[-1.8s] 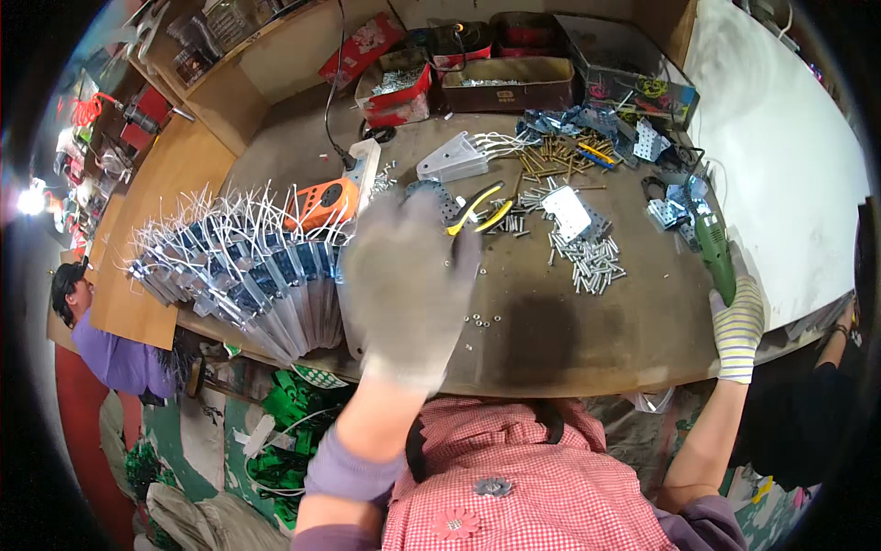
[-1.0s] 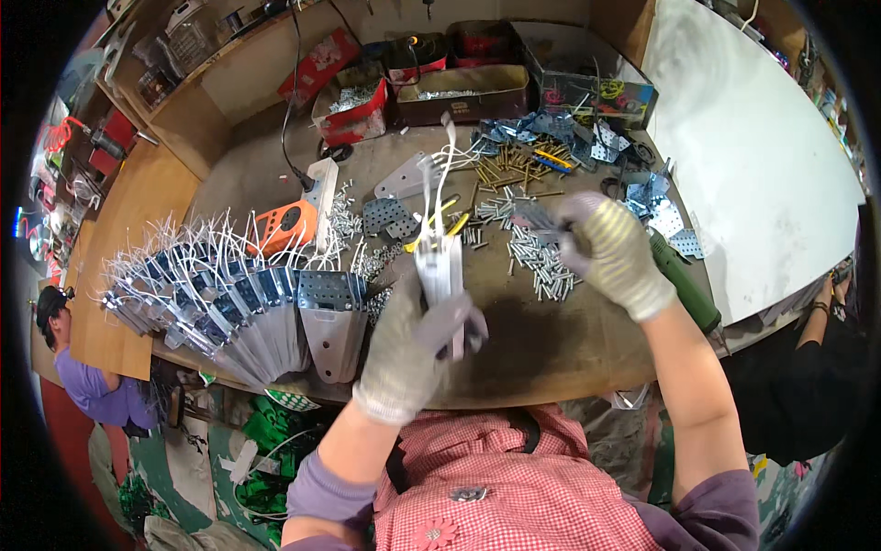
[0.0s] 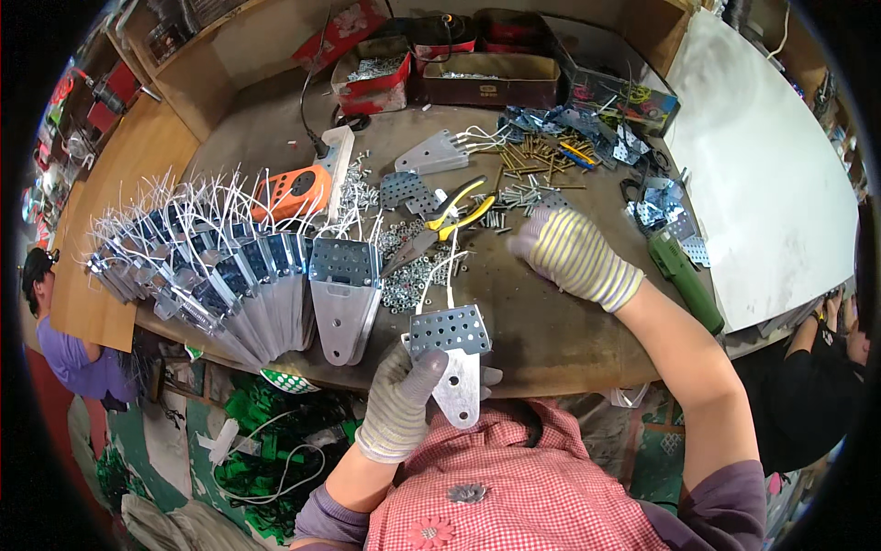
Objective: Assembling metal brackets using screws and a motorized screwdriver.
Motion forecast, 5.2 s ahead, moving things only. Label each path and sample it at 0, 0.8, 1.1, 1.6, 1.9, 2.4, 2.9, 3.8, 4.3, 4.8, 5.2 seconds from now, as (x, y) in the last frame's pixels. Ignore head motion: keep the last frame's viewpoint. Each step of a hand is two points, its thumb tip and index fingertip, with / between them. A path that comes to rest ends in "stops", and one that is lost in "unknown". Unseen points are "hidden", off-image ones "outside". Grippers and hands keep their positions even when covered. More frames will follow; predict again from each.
tapered metal plate with white wires: (456, 372) (474, 374) (491, 376) (524, 384) (542, 389) (582, 312) (640, 290) (541, 356) (551, 349) (532, 355) (529, 359)
perforated metal bracket: (449, 332) (468, 328) (485, 328) (514, 326) (525, 322) (576, 274) (645, 251) (589, 291) (551, 316) (532, 314) (526, 318)
perforated metal bracket: (551, 201) (551, 201) (551, 201) (551, 201) (551, 201) (551, 201) (542, 235) (519, 317) (558, 311) (541, 310) (532, 316)
left hand: (437, 347)/(464, 329) (460, 343)/(479, 337) (483, 345)/(491, 340) (511, 361)/(516, 344) (543, 375)/(535, 338) (613, 335)/(586, 297) (572, 211)/(573, 181) (503, 308)/(501, 279) (564, 341)/(535, 278) (553, 333)/(529, 280) (541, 346)/(521, 288)
right hand: (527, 255)/(511, 245) (527, 337)/(525, 323) (532, 348)/(535, 332) (533, 360)/(542, 333) (539, 362)/(541, 341) (567, 346)/(587, 284) (640, 305)/(647, 256) (563, 390)/(526, 302) (529, 392)/(554, 308) unknown

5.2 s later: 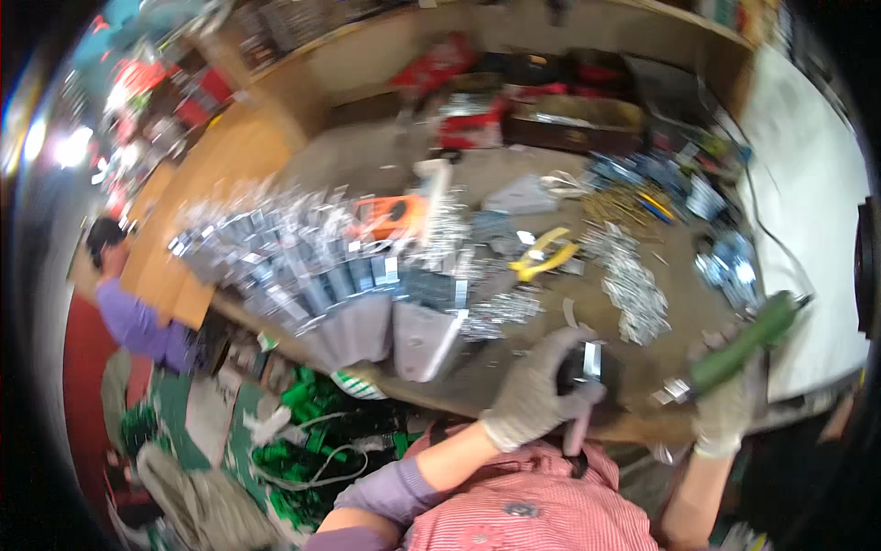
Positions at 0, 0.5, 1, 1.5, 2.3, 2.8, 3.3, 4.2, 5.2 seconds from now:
green electric screwdriver: (739, 351) (704, 370) (697, 366) (701, 377) (688, 368) (695, 367) (695, 368) (696, 373) (702, 375)
yellow-handled pliers: (534, 262) (534, 262) (534, 262) (534, 262) (534, 262) (534, 262) (534, 262) (549, 254) (560, 328)
tapered metal plate with white wires: (582, 402) (578, 403) (581, 397) (592, 395) (575, 401) (578, 400) (578, 402) (570, 402) (564, 424)
perforated metal bracket: (588, 364) (577, 367) (582, 364) (594, 360) (576, 363) (578, 367) (576, 368) (573, 365) (568, 363)
left hand: (597, 391)/(588, 335) (589, 395)/(580, 339) (587, 388)/(573, 330) (506, 337)/(507, 336) (562, 388)/(560, 375) (567, 386)/(559, 378) (574, 379)/(568, 380) (543, 287)/(535, 268) (605, 344)/(620, 312)
right hand: (757, 348)/(739, 329) (733, 355)/(724, 335) (729, 351)/(722, 332) (730, 353)/(720, 360) (724, 348)/(713, 348) (729, 355)/(720, 335) (727, 354)/(718, 332) (732, 357)/(715, 326) (721, 355)/(708, 333)

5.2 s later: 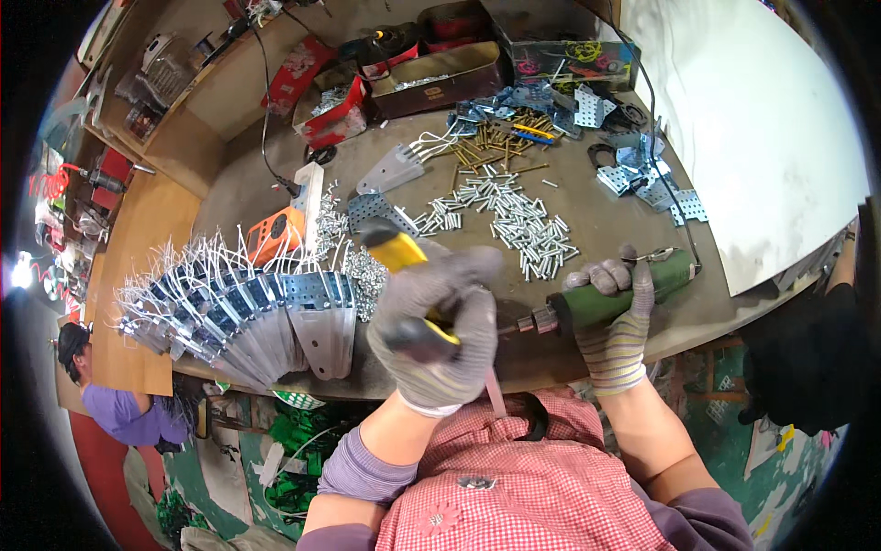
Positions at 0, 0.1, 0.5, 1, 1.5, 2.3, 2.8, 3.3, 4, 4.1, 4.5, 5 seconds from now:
green electric screwdriver: (619, 296) (621, 297) (622, 296) (620, 296) (619, 296) (622, 298) (618, 299) (615, 299) (613, 297) (613, 295) (631, 275) (691, 186)
yellow-handled pliers: (413, 292) (400, 281) (390, 265) (439, 229) stops
tapered metal plate with white wires: (493, 383) (487, 362) (488, 358) (488, 358) (472, 333) (478, 330) (472, 329) (473, 329) (472, 328) (471, 329) (465, 345) (314, 328)
perforated metal bracket: (478, 320) (477, 320) (474, 320) (476, 321) (484, 366) (493, 363) (486, 363) (486, 364) (491, 364) (490, 364) hidden hidden
perforated metal bracket: (483, 318) (482, 318) (479, 319) (482, 320) (487, 364) (498, 361) (489, 360) (489, 362) (492, 362) (492, 362) (476, 382) (304, 289)
left hand: (472, 294)/(468, 258) (458, 282)/(456, 254) (447, 250)/(433, 211) (450, 255)/(444, 237) (470, 400)/(458, 337) (416, 335)/(413, 326) (466, 355)/(459, 346) (469, 349)/(465, 349) (479, 345)/(474, 342) (477, 344)/(475, 342) (456, 338)/(455, 322) (334, 338)/(289, 335)
right hand: (649, 266)/(628, 246) (648, 269)/(629, 249) (654, 264)/(627, 240) (664, 267)/(635, 239) (660, 267)/(637, 239) (660, 269)/(643, 243) (657, 270)/(642, 246) (652, 270)/(639, 247) (646, 266)/(630, 244) (648, 264)/(629, 242) (675, 248)/(635, 231) (692, 219)/(704, 158)

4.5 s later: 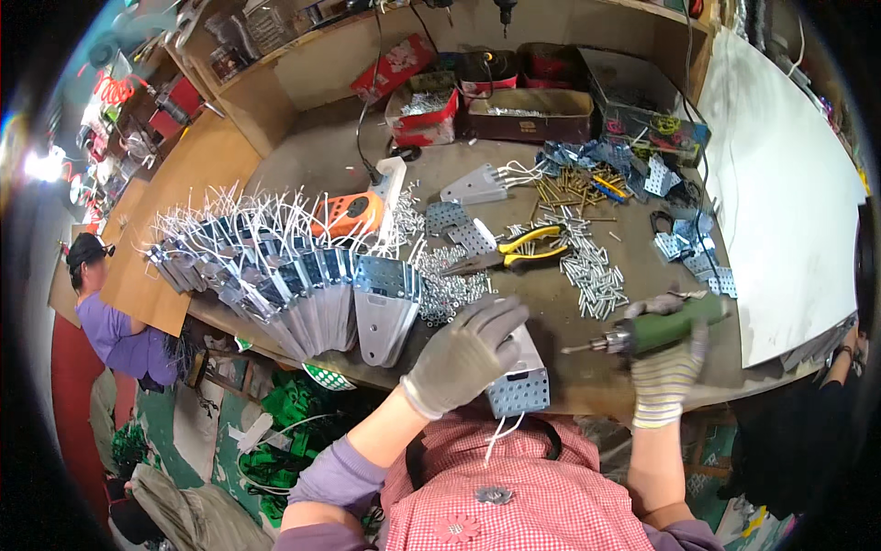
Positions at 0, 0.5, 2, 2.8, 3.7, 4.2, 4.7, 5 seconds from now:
green electric screwdriver: (668, 326) (729, 261) (711, 316) stops
tapered metal plate with white wires: (518, 358) (374, 310) (365, 309) stops
tapered metal plate with white wires: (474, 186) (474, 186) (502, 383) (530, 411) (497, 403) (508, 404) (524, 415) (534, 416)
perforated metal bracket: (519, 394) (373, 271) (364, 272) stops
perforated metal bracket: hidden hidden (592, 350) (554, 374) (495, 364) (509, 363) (515, 362) (538, 354)
left hand: (506, 351)/(509, 336) (386, 324)/(340, 311) (498, 377)/(518, 350) (525, 409)/(539, 386) (494, 383)/(513, 369) (509, 385)/(521, 371) (512, 386)/(531, 376) (526, 397)/(538, 384)
right hand: (707, 310)/(678, 290) (724, 289)/(745, 238) (612, 365)/(616, 350) (575, 364)/(590, 356) (575, 297)/(565, 284) (549, 380)/(551, 368) (536, 386)/(523, 339) (523, 414)/(503, 374)

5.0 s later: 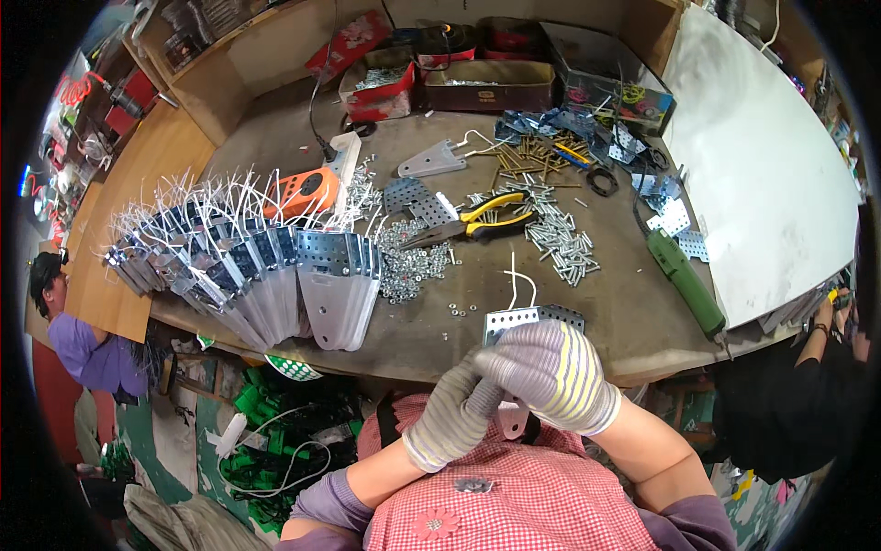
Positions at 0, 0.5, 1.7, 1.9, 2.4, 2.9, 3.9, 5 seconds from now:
green electric screwdriver: (687, 282) (687, 282) (687, 282) (687, 282) (704, 271) (632, 311) stops
tapered metal plate with white wires: (512, 393) (631, 315) (517, 342) (511, 351) stops
perforated metal bracket: (511, 326) (638, 272) (511, 309) (508, 314) stops
perforated metal bracket: (563, 318) (572, 334) (517, 309) (513, 314) stops
left hand: (503, 373)/(513, 358) (568, 315)/(572, 282) (525, 336)/(502, 279) (517, 340)/(502, 289) (520, 340)/(505, 288) (517, 344)/(496, 289) (434, 325)/(438, 309) (499, 325)/(491, 325)
right hand: (502, 391)/(476, 349) (616, 344)/(645, 283) (502, 386)/(527, 301) (608, 336)/(622, 285) (702, 290)/(690, 266) (675, 290)/(655, 269) (672, 290)/(653, 261) (674, 289)/(654, 270)

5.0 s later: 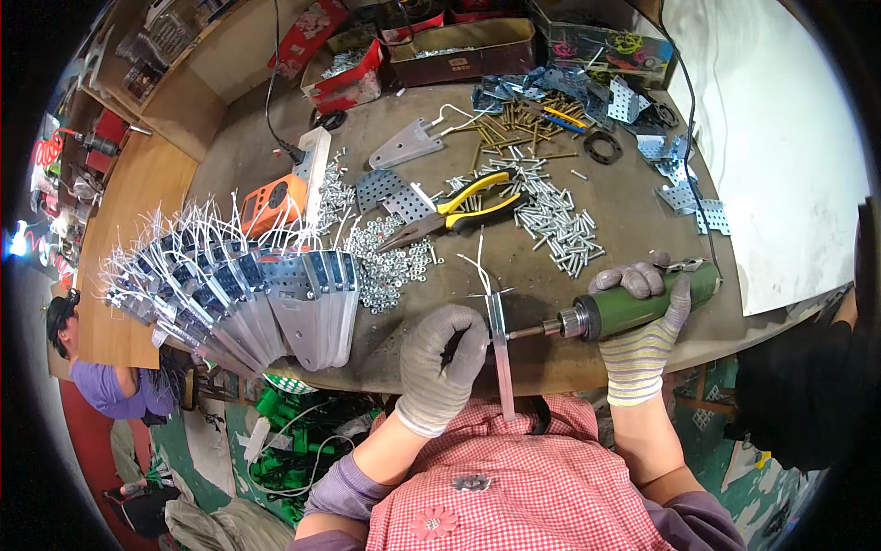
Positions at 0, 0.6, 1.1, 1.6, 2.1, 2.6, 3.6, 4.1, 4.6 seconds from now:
green electric screwdriver: (641, 304) (642, 309) (634, 314) (638, 309) (636, 312) (634, 311) (626, 310) (624, 307) (723, 246)
tapered metal plate with white wires: (501, 357) (503, 358) (490, 365) (480, 326) (481, 325) (478, 325) (474, 326) (476, 329) (284, 321)
perforated metal bracket: (493, 317) (494, 317) (480, 332) (490, 364) (492, 364) (487, 366) (485, 367) (485, 368) hidden
perforated metal bracket: (500, 315) (500, 316) (487, 330) (497, 362) (499, 363) (494, 365) (490, 366) (491, 367) (262, 283)
left hand: (489, 332)/(480, 331) (492, 335)/(485, 335) (459, 285)/(470, 290) (485, 394)/(481, 335) (429, 324)/(433, 314) (468, 349)/(457, 342) (479, 344)/(473, 344) (462, 320)/(464, 309) (320, 314)/(268, 314)
right hand: (692, 278)/(668, 255) (681, 286)/(665, 258) (701, 289)/(664, 248) (690, 283)/(668, 255) (691, 283)/(667, 256) (686, 284)/(664, 258) (670, 283)/(653, 263) (675, 271)/(641, 240) (724, 257)/(721, 206)

